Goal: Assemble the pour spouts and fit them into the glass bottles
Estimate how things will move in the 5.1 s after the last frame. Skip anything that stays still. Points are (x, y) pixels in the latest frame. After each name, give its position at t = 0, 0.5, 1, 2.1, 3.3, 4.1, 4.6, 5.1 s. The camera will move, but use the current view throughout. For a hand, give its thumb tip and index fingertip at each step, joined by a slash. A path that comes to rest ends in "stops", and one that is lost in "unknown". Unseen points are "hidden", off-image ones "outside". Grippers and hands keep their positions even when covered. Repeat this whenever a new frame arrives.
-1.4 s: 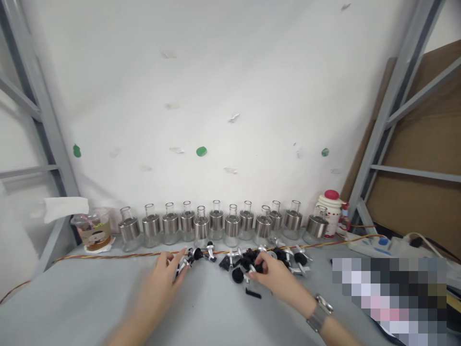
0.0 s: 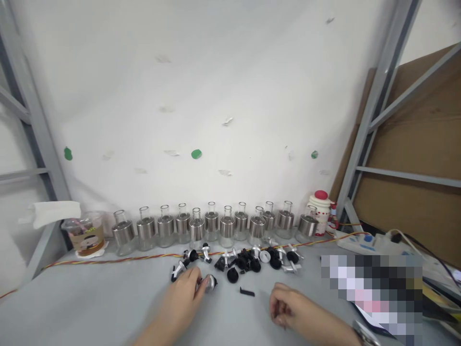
silver pour spout with black stopper: (210, 283) (206, 277) (163, 258) (170, 260) stops
silver pour spout body: (264, 257) (264, 257) (264, 257) (264, 257) (264, 257) (259, 332) (235, 282) (234, 278)
small black cap: (274, 315) (236, 263) (231, 274) (218, 287) hidden hidden (209, 278) (213, 282)
left hand: (205, 277)/(202, 289) (201, 271)/(198, 281) (161, 252)/(153, 257) (217, 287)/(216, 303) (212, 272)/(212, 277) (212, 271)/(214, 280) (211, 269)/(212, 290) (214, 272)/(216, 295)
right hand: (286, 321)/(274, 318) (241, 270)/(235, 266) (233, 271)/(231, 267) (231, 264)/(229, 262) (253, 258)/(248, 253) outside/(247, 338) (228, 278)/(226, 286) (233, 263)/(226, 272)

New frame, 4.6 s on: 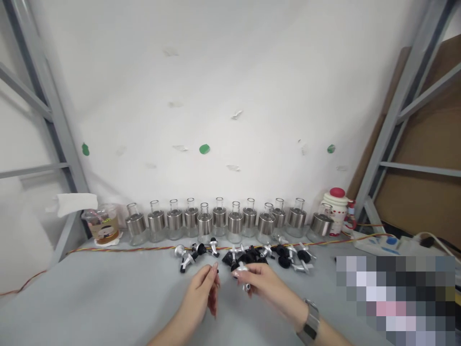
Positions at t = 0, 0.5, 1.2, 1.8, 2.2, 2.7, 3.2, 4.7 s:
silver pour spout body: (243, 277) (242, 273) (236, 271) (227, 277) (228, 287) (228, 291) (215, 265) (223, 287)
thin black spout lever: (255, 287) (255, 287) (255, 287) (255, 287) (255, 287) (255, 287) (255, 287) (221, 280)
small black cap: (217, 271) (220, 275) (228, 286) (223, 281) hidden hidden hidden hidden
left hand: (219, 262)/(220, 283) (222, 266)/(224, 288) (227, 270)/(232, 297) (224, 271)/(226, 289) (219, 267)/(222, 288) (224, 280)/(222, 293) (211, 260)/(214, 262) (223, 270)/(226, 274)
right hand: (236, 272)/(234, 280) (241, 258)/(234, 267) (240, 263)/(233, 260) (232, 271)/(233, 270) (229, 295)/(221, 282) (231, 298)/(218, 283) (248, 272)/(240, 262) (228, 277)/(230, 280)

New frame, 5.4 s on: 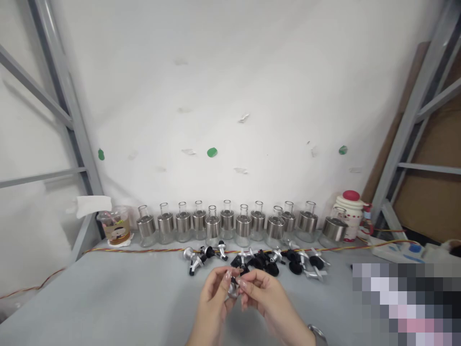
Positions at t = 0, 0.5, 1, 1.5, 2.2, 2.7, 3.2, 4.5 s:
silver pour spout body: (233, 287) (232, 287) (234, 286) (235, 288) (235, 293) (236, 294) stops
left hand: (229, 273)/(233, 273) (227, 273)/(231, 273) (226, 272)/(235, 274) (229, 275)/(236, 280) (233, 273)/(237, 284) (235, 273)/(237, 285) stops
right hand: (242, 280)/(245, 283) (240, 284)/(241, 292) (238, 286)/(243, 297) (240, 282)/(246, 298) (242, 285)/(244, 298) (242, 283)/(244, 296) (241, 284)/(239, 296) (241, 286)/(242, 300)

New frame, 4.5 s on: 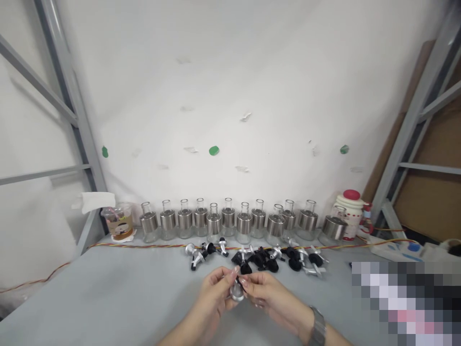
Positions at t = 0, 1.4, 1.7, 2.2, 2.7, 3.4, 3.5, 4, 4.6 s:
silver pour spout body: (237, 290) (235, 286) (234, 285) (231, 285) (225, 281) (221, 279) (223, 279) (230, 281) (226, 277)
thin black spout lever: (239, 282) (238, 279) (238, 280) (234, 278) (220, 270) hidden hidden hidden hidden
black rubber stopper: hidden hidden hidden (272, 264) (272, 263) (256, 267) (246, 282) (238, 305) (237, 293)
left hand: (237, 269)/(236, 281) (236, 268)/(233, 280) (238, 268)/(234, 280) (232, 265)/(232, 276) (218, 255)/(228, 268) (220, 257)/(218, 262) (220, 258)/(218, 262) (229, 264)/(224, 267) (224, 260)/(217, 264)
right hand: (241, 280)/(242, 294) (238, 274)/(238, 285) (238, 275)/(241, 288) (238, 272)/(240, 290) (277, 266)/(276, 258) (251, 264)/(256, 260) (239, 288)/(242, 279) (234, 305)/(234, 297) (236, 305)/(234, 287)

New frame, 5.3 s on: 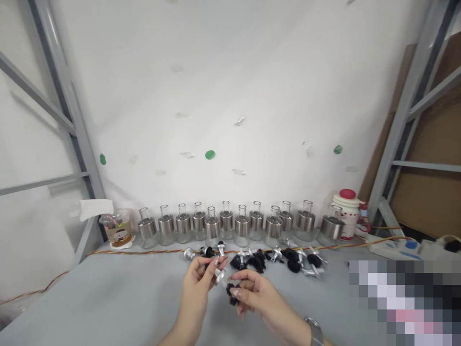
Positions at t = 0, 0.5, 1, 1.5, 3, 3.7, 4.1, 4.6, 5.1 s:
silver pour spout body: (220, 276) (226, 284) (226, 284) (234, 278) (237, 287) (223, 271) (221, 270) (229, 277) (219, 262)
black rubber stopper: (233, 293) (229, 297) (230, 294) hidden (236, 292) (225, 273) (220, 271) hidden hidden
left hand: (218, 260)/(213, 264) (222, 267)/(220, 269) (223, 268)/(221, 270) (236, 283)/(237, 262) (245, 300)/(246, 288) (225, 266)/(232, 263) (228, 268)/(230, 267) (239, 289)/(231, 258) (225, 268)/(218, 258)
right hand: (234, 291)/(233, 281) (240, 282)/(236, 293) (233, 308)/(233, 290) (237, 283)/(238, 286) (245, 267)/(242, 278) (247, 265)/(241, 279) (268, 256)/(264, 252) (259, 273)/(258, 269) (256, 269)/(249, 266)

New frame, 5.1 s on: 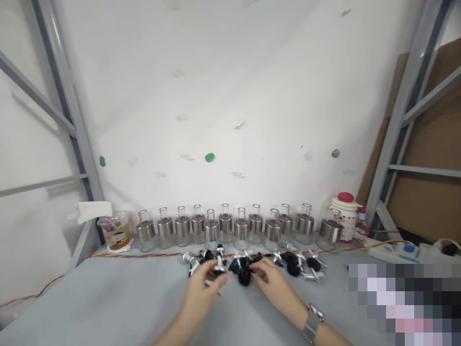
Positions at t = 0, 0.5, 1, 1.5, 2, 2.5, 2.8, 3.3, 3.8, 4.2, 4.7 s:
silver pour spout with black stopper: (187, 258) (187, 258) (188, 254) (219, 274) (221, 281) (228, 286) (235, 294) (239, 295) (238, 297) (236, 301) (240, 303)
silver pour spout body: (218, 265) (202, 263) (186, 260) (171, 258) stops
small metal spout flap: hidden hidden hidden hidden hidden (248, 259) (248, 258) (247, 270) (243, 276) (240, 285) (243, 288)
left hand: (224, 272)/(218, 262) (169, 259)/(175, 245) (188, 253)/(194, 249) (219, 264)/(222, 263) (229, 276)/(226, 269) (236, 283)/(230, 265) (242, 293)/(233, 271) (243, 296)/(234, 274) (245, 297)/(233, 275) (250, 306)/(248, 295) (250, 308)/(255, 310)
right hand: (255, 273)/(248, 269) (254, 275)/(247, 271) (259, 279)/(251, 273) (254, 274)/(252, 274) (254, 275)/(251, 275) (252, 262)/(252, 269) (252, 261)/(251, 269) (251, 266)/(251, 272) (244, 273)/(241, 268) (240, 279)/(240, 269) (241, 282)/(240, 270)

